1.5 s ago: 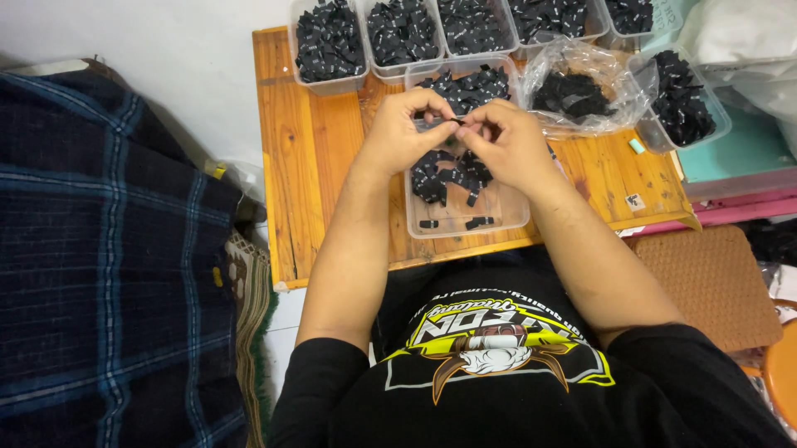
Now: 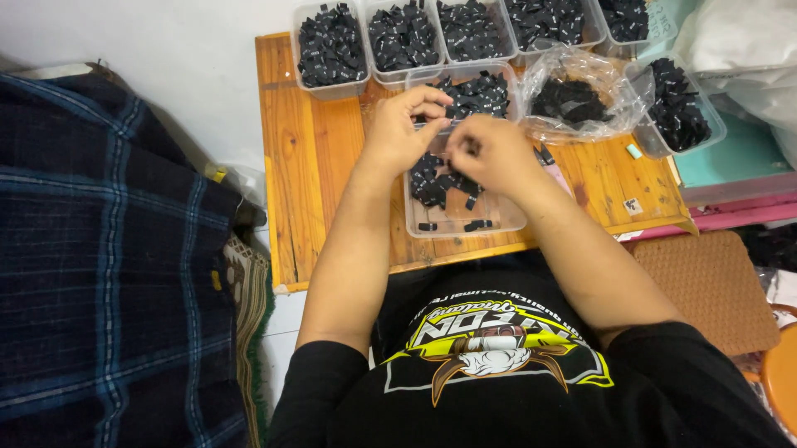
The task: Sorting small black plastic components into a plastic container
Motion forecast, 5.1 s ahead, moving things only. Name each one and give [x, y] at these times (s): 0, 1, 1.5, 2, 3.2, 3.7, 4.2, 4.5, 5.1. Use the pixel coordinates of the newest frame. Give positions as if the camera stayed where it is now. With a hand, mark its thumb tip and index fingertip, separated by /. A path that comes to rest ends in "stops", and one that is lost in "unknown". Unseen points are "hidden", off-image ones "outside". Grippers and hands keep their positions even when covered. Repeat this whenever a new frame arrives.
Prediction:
left hand: [448, 124]/[453, 103] [441, 118]/[452, 104] [436, 112]/[449, 101] [437, 112]/[448, 105] [450, 123]/[455, 105] [440, 118]/[444, 107] [437, 115]/[447, 110] [450, 126]/[453, 115] [451, 126]/[455, 107]
right hand: [452, 150]/[451, 147] [469, 123]/[464, 109] [455, 172]/[458, 179] [448, 176]/[440, 171] [463, 121]/[460, 103] [445, 183]/[446, 176] [454, 130]/[446, 118] [461, 130]/[458, 95] [455, 128]/[457, 105]

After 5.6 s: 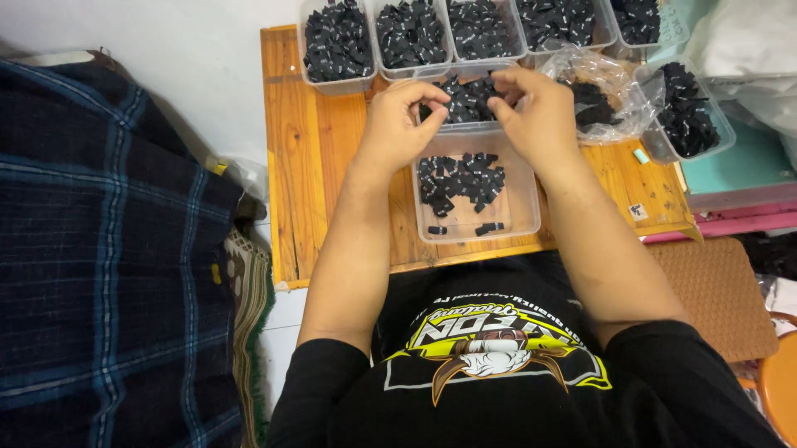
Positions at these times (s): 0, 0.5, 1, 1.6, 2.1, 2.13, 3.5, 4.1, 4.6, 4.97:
small black component: hidden hidden [460, 134] [456, 130] [494, 86] [494, 85] hidden hidden hidden hidden
small black component: hidden hidden hidden hidden hidden hidden hidden [463, 120] [481, 99] hidden
left hand: [441, 109]/[451, 101] [440, 103]/[447, 100] [457, 148]/[455, 129] [457, 145]/[460, 109] [452, 131]/[456, 112] [452, 131]/[456, 112] [441, 112]/[447, 103] [454, 119]/[460, 108] [448, 115]/[453, 103] [438, 104]/[443, 93]
right hand: [492, 101]/[492, 77] [449, 198]/[458, 191] [462, 148]/[460, 142] [464, 135]/[465, 126] [493, 92]/[494, 100] [494, 90]/[496, 99] [454, 166]/[450, 164] [466, 129]/[468, 135] [484, 105]/[487, 99] [495, 107]/[479, 88]

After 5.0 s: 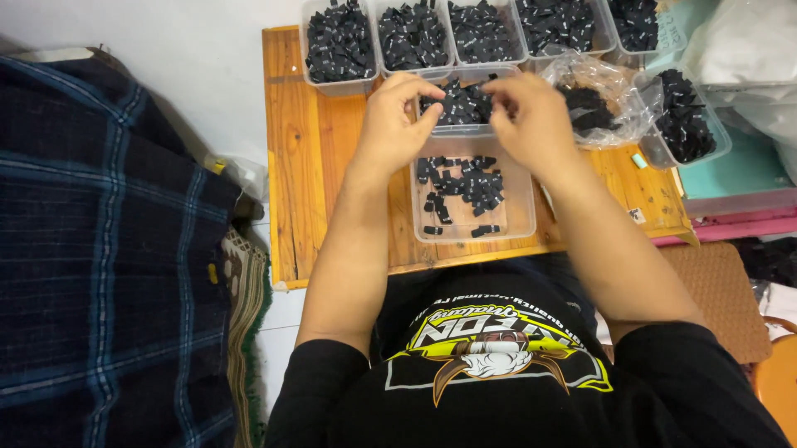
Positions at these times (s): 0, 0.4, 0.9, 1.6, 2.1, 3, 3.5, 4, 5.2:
small black component: hidden hidden hidden [469, 128] [479, 125] [480, 113] [489, 108] [481, 122] [490, 93]
left hand: [440, 107]/[445, 96] [438, 113]/[442, 101] [449, 127]/[452, 115] [458, 129]/[462, 121] [453, 123]/[456, 113] [463, 131]/[463, 121] [458, 129]/[457, 119] [454, 125]/[453, 116] [462, 115]/[457, 113]
right hand: [496, 110]/[481, 91] [495, 175]/[484, 173] [464, 165]/[465, 159] [469, 142]/[469, 135] [476, 137]/[474, 129] [475, 121]/[472, 112] [485, 118]/[487, 111] [475, 133]/[476, 131] [489, 95]/[497, 104]

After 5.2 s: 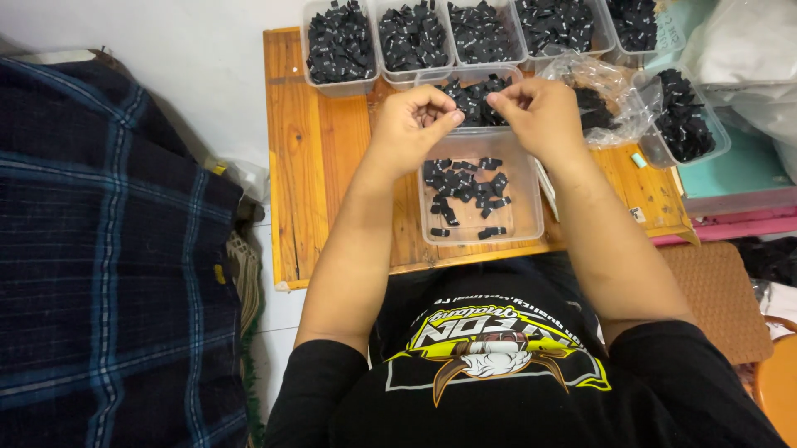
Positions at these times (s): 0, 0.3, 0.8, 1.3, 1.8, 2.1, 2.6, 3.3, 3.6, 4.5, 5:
small black component: hidden hidden hidden hidden hidden [469, 120] [468, 121] [467, 114] [494, 84] hidden hidden
left hand: [462, 116]/[458, 114] [464, 120]/[458, 119] [460, 114]/[457, 112] [455, 108]/[447, 109] [449, 110]/[455, 100] [461, 123]/[465, 107] [471, 130]/[468, 106] [462, 122]/[455, 99] [444, 112]/[431, 120] [444, 128]/[444, 119] [448, 137]/[452, 123]
right hand: [489, 96]/[497, 106] [469, 116]/[467, 103] [490, 92]/[487, 94] [461, 188]/[448, 159] [461, 161]/[454, 154] [471, 147]/[472, 134] [474, 121]/[477, 116] [472, 120]/[475, 111] [493, 90]/[495, 88] [451, 165]/[452, 157] [458, 150]/[453, 122]

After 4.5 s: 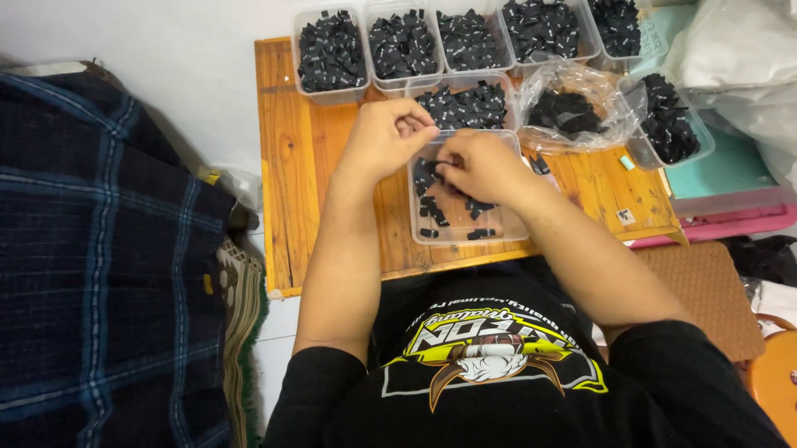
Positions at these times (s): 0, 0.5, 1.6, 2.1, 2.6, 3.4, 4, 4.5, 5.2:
small black component: hidden [445, 144] [457, 136] [480, 115] [472, 105] [479, 97] hidden hidden hidden
left hand: [435, 135]/[434, 127] [439, 144]/[442, 130] [453, 152]/[459, 132] [451, 147]/[456, 143] [451, 132]/[450, 129] [447, 128]/[449, 120] [448, 128]/[442, 105] [441, 123]/[438, 102] [446, 125]/[445, 96]
right hand: [443, 172]/[444, 164] [449, 157]/[444, 129] [465, 133]/[466, 124] [474, 123]/[482, 116] [472, 109]/[469, 109] [476, 107]/[484, 94] [451, 132]/[455, 133] [467, 115]/[469, 118] [456, 127]/[458, 123]

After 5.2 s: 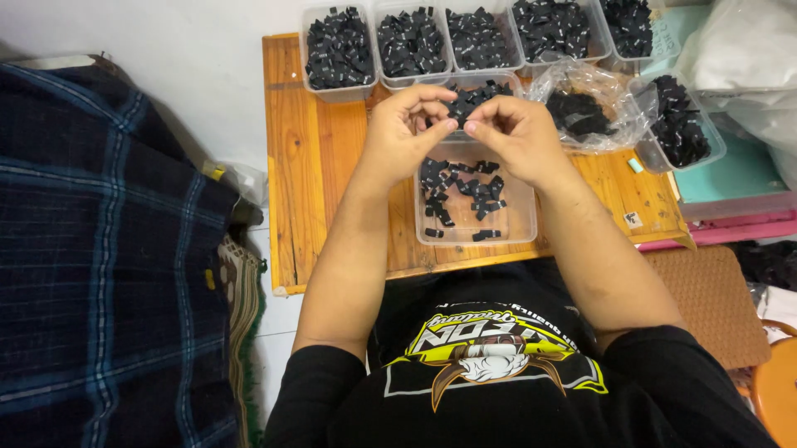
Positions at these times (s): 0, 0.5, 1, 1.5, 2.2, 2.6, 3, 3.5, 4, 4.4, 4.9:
small black component: hidden hidden hidden hidden [453, 133] [457, 137] [484, 98] [493, 81] hidden hidden hidden
left hand: [456, 124]/[456, 94] [443, 110]/[444, 93] [442, 119]/[443, 109] [438, 121]/[443, 112] [450, 135]/[453, 123] [453, 142]/[454, 125] [442, 119]/[441, 110] [439, 119]/[444, 114] [434, 114]/[441, 110] [439, 111]/[443, 104] [441, 105]/[445, 97]
right hand: [467, 125]/[468, 121] [487, 100]/[486, 107] [451, 202]/[451, 183] [448, 171]/[448, 163] [456, 173]/[460, 142] [458, 145]/[463, 137] [484, 102]/[484, 110] [496, 83]/[498, 99] [462, 200]/[457, 183] [458, 186]/[456, 175] [464, 190]/[456, 184]

